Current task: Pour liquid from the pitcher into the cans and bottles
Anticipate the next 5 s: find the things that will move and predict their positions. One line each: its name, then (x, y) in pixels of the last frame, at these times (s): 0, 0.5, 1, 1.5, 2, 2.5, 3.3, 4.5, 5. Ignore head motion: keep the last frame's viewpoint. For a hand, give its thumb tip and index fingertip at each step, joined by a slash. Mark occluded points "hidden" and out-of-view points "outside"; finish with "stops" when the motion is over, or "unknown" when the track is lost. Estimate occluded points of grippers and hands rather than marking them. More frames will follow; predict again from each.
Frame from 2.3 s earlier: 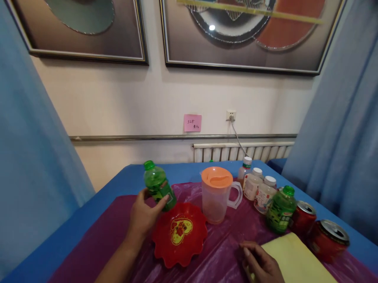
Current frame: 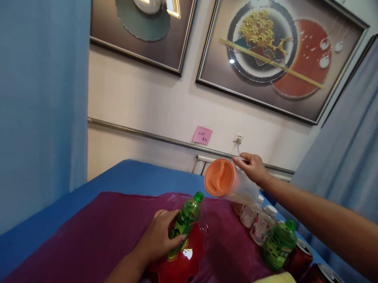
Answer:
left hand: (182, 236)/(183, 214) (182, 239)/(184, 218) (183, 239)/(184, 220) (183, 240)/(184, 219) (183, 241)/(184, 221) (183, 243)/(184, 223) (183, 243)/(184, 224) stops
right hand: (233, 159)/(247, 167) (228, 159)/(244, 165) (227, 160)/(242, 166) stops

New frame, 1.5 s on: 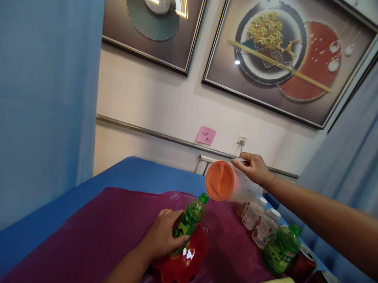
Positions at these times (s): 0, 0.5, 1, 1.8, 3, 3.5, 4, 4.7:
left hand: (186, 238)/(187, 217) (186, 239)/(187, 220) (186, 241)/(187, 221) (186, 241)/(187, 222) (186, 241)/(186, 224) (185, 241)/(186, 224) (185, 241)/(187, 223) (185, 240)/(186, 226)

